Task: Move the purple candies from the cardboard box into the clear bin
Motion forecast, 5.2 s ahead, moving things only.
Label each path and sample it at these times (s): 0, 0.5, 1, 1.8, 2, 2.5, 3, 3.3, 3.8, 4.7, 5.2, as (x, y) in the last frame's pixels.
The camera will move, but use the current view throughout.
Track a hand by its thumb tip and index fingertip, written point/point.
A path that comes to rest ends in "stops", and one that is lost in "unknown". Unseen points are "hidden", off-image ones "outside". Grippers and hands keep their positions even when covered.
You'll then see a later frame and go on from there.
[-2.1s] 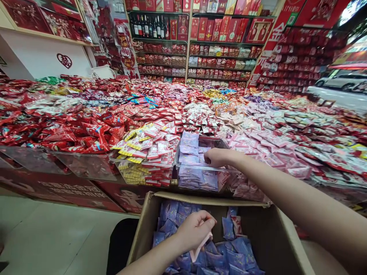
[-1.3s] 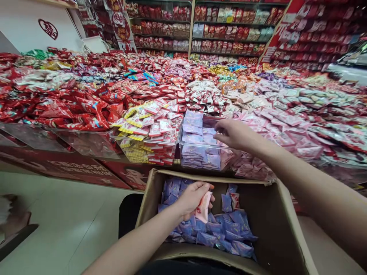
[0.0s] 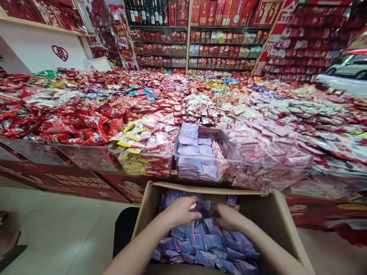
pink and red candy packet: (193, 206) (196, 200) (193, 198) (198, 208) (195, 201) (196, 205) (198, 206) (195, 203) (199, 207) stops
purple candy packet: (203, 205) (213, 202) (210, 201) (220, 191) (214, 136) (212, 139) (210, 143) (209, 144) (218, 186) hidden hidden
left hand: (203, 218)/(204, 203) (213, 205)/(211, 197) (213, 206)/(205, 185) (213, 212)/(208, 188) (206, 202)/(203, 185) (206, 205)/(206, 189) (208, 207)/(210, 197) (211, 210)/(206, 187) (213, 210)/(213, 200) (214, 212)/(217, 206) (212, 211)/(215, 206)
right hand: (215, 224)/(212, 223) (225, 209)/(227, 206) (221, 210)/(221, 203) (225, 194)/(219, 184) (219, 146)/(214, 141) (211, 160)/(207, 160) (210, 160)/(206, 159) (214, 147)/(205, 137) (221, 170)/(218, 173) (208, 173)/(212, 163) (210, 164)/(215, 159)

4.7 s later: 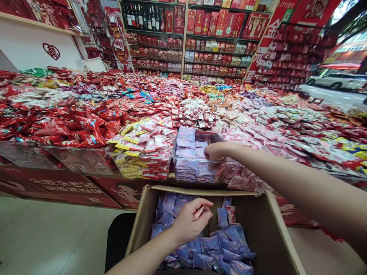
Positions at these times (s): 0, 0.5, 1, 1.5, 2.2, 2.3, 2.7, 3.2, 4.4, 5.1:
pink and red candy packet: (199, 212) (198, 211) hidden hidden hidden hidden hidden hidden (197, 219) (199, 220)
purple candy packet: hidden hidden hidden (201, 223) (212, 207) (212, 206) (216, 210) (213, 211) (199, 141) (202, 143)
left hand: (212, 213)/(214, 208) (210, 213)/(213, 207) (186, 230)/(192, 226) (197, 227)/(198, 216) (212, 210)/(210, 206) (210, 211)/(210, 208) (212, 209)/(215, 215) (208, 203)/(207, 208) (212, 223)/(211, 219) (208, 225)/(211, 222)
right hand: (206, 175)/(209, 165) (207, 166)/(211, 162) unknown

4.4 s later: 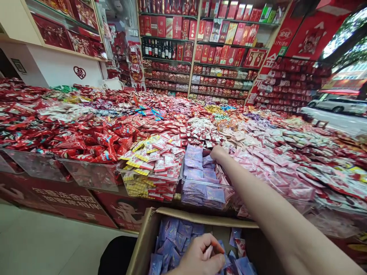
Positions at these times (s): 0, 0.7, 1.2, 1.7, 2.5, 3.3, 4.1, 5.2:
pink and red candy packet: (208, 253) (208, 254) (201, 235) (205, 226) (220, 222) (219, 244) hidden (223, 169)
left hand: (225, 260)/(223, 255) (220, 261)/(223, 257) (213, 242)/(215, 239) (200, 197)/(215, 200) (227, 214)/(220, 211) (229, 257)/(222, 224) (212, 235)/(214, 229) (203, 269)/(202, 252)
right hand: (209, 156)/(210, 154) (214, 156)/(213, 153) (228, 274)/outside outside/(204, 268) (231, 236)/(224, 235) (227, 238)/(217, 221) (219, 158)/(218, 158) (240, 250)/(235, 251)

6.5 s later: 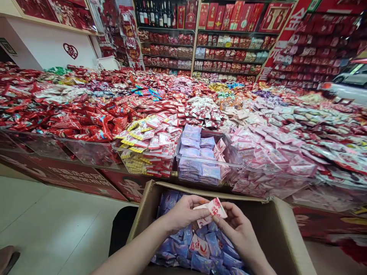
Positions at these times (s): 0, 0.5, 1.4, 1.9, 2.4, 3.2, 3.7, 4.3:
red and white candy packet: (214, 209) (220, 181) (221, 156) (221, 147) stops
white candy packet with red print: (200, 245) (200, 245) (200, 245) (200, 245) (202, 224) (201, 214) (203, 215) (199, 219)
purple candy packet: hidden hidden hidden hidden hidden (215, 218) (221, 221) (204, 143)
left hand: (213, 214)/(214, 207) (204, 201)/(204, 196) (207, 221)/(210, 219) (185, 252)/(197, 235) (191, 234)/(197, 224) (210, 224)/(208, 212) (209, 223)/(209, 216) (208, 224)/(201, 220)
right hand: (215, 219)/(216, 209) (226, 187)/(224, 181) (216, 133)/(215, 134) (210, 259)/(199, 233) (213, 229)/(210, 227) (219, 208)/(224, 211) (230, 218)/(239, 223) (212, 144)/(210, 144)

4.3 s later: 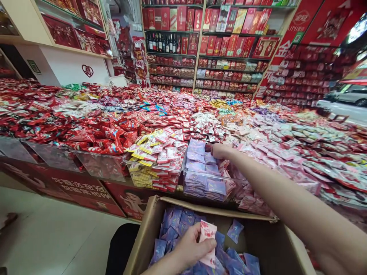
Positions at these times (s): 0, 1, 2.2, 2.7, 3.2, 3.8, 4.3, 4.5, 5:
white candy packet with red print: (208, 238) (209, 237) (208, 232) (217, 233) (206, 219) (208, 222) (202, 221) (201, 227) (193, 218)
purple candy packet: hidden hidden hidden hidden hidden (225, 233) (216, 227) (212, 226) (233, 186)
left hand: (217, 243)/(209, 238) (219, 242)/(211, 239) (216, 238)/(211, 233) (222, 241)/(220, 237) (208, 217)/(209, 219) (219, 229)/(215, 225) (215, 231)/(215, 230) (216, 233)/(211, 230) (209, 222)/(210, 225)
right hand: (217, 157)/(215, 158) (215, 156)/(209, 154) (214, 150)/(213, 150) (218, 230)/(221, 238) (214, 241)/(212, 227) (228, 221)/(226, 228) (227, 238)/(219, 232) (222, 242)/(215, 237) (246, 193)/(239, 192)

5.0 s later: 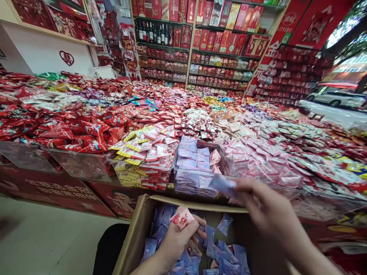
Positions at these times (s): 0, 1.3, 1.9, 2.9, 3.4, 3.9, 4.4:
white candy packet with red print: (183, 218) (191, 226) (195, 230) (195, 233) stops
purple candy packet: (223, 185) (205, 171) (206, 167) hidden hidden hidden hidden
left hand: (199, 222)/(201, 224) (202, 233)/(199, 227) (203, 238)/(202, 231) (204, 243)/(201, 236) (205, 241)/(202, 236) (202, 244)/(201, 237) (199, 245)/(200, 238)
right hand: (236, 191)/(229, 191) (204, 179)/(203, 175) (218, 167)/(213, 162) (195, 170)/(197, 170) (187, 171)/(189, 173) (189, 171)/(189, 171) (191, 154)/(187, 153)

